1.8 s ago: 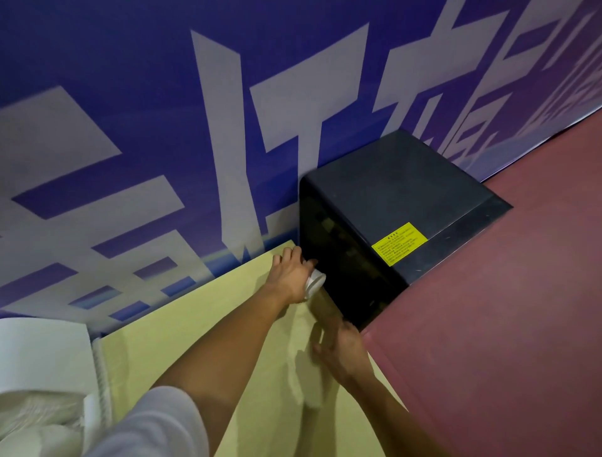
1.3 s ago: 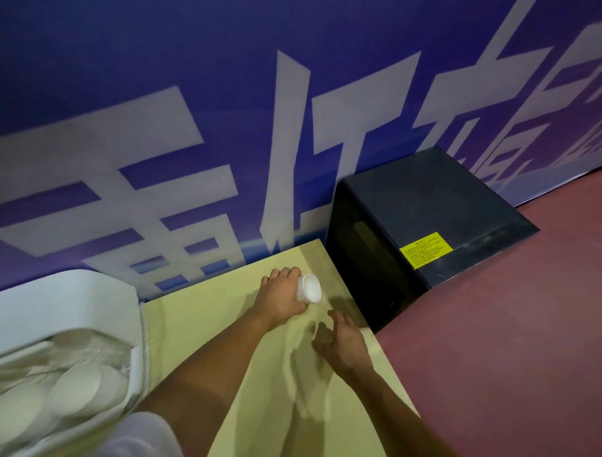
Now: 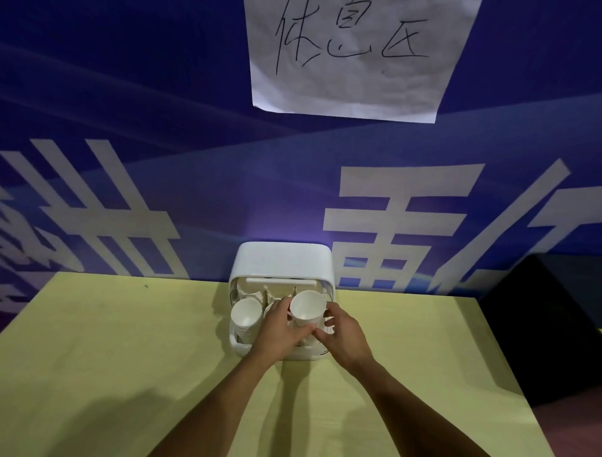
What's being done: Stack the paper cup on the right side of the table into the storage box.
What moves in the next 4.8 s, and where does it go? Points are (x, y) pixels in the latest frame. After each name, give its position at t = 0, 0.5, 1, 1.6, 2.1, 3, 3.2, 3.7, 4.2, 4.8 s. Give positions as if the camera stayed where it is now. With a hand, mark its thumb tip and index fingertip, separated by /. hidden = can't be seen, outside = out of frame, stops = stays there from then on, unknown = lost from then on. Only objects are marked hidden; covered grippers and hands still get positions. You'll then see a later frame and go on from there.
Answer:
clear storage box lid with white handle: (281, 282) (281, 282) (281, 282) (281, 282) (284, 281) (283, 291) (283, 299) (283, 305) (282, 304) (285, 300)
left hand: (315, 325)/(300, 303) (309, 323)/(300, 300) (311, 329)/(301, 304) (291, 327)/(287, 311) (247, 316)/(232, 284) (248, 333)/(233, 302) (250, 339)/(232, 309) (250, 345)/(232, 316) (247, 341)/(233, 316) (253, 327)/(229, 298)
right hand: (309, 327)/(319, 306) (308, 323)/(318, 303) (312, 328)/(325, 309) (313, 332)/(324, 310) (316, 306)/(328, 283) (319, 330)/(322, 306) (321, 343)/(319, 318) (317, 353)/(320, 325) (311, 354)/(322, 326) (306, 328)/(330, 309)

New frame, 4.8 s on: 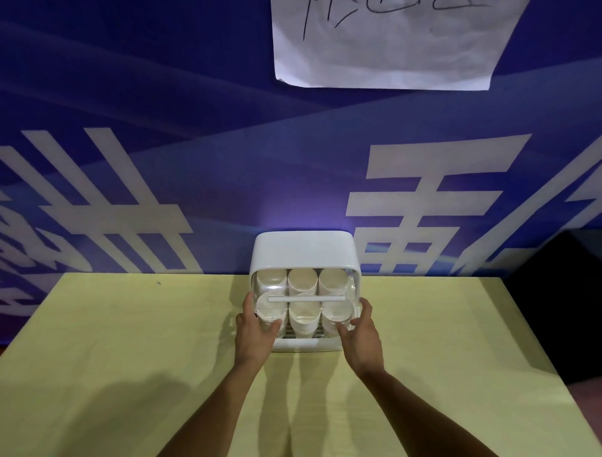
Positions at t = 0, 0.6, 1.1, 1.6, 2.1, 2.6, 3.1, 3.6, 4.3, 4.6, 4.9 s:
clear storage box lid with white handle: (306, 290) (306, 294) (305, 298) (306, 298) (306, 299) stops
left hand: (279, 322)/(251, 293) (278, 321)/(251, 298) (292, 332)/(253, 302) (299, 330)/(255, 302) (300, 325)/(255, 303) (298, 339)/(253, 310) (291, 324)/(256, 310) (291, 323)/(256, 308) stops
right hand: (336, 320)/(358, 299) (337, 322)/(359, 309) (338, 326)/(357, 310) (334, 325)/(358, 310) (336, 328)/(360, 311) (338, 334)/(356, 315) (340, 319)/(355, 315) (340, 322)/(355, 314) (332, 320)/(359, 312) (314, 338)/(348, 329) (312, 326)/(343, 325)

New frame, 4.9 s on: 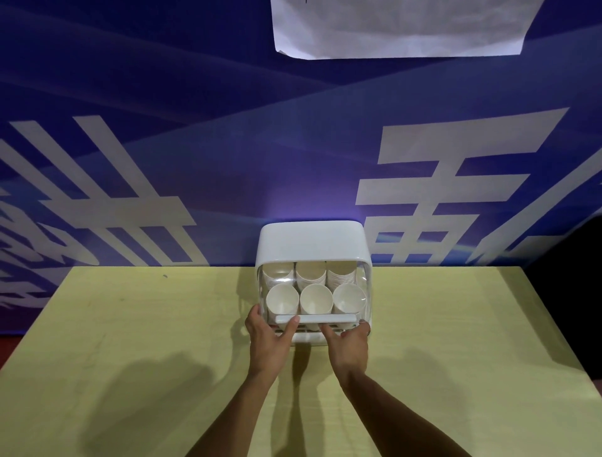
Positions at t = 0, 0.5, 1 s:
left hand: (299, 318)/(263, 300) (299, 322)/(262, 303) (299, 327)/(265, 317)
right hand: (320, 321)/(353, 319) (329, 326)/(345, 327) (357, 336)/(374, 327)

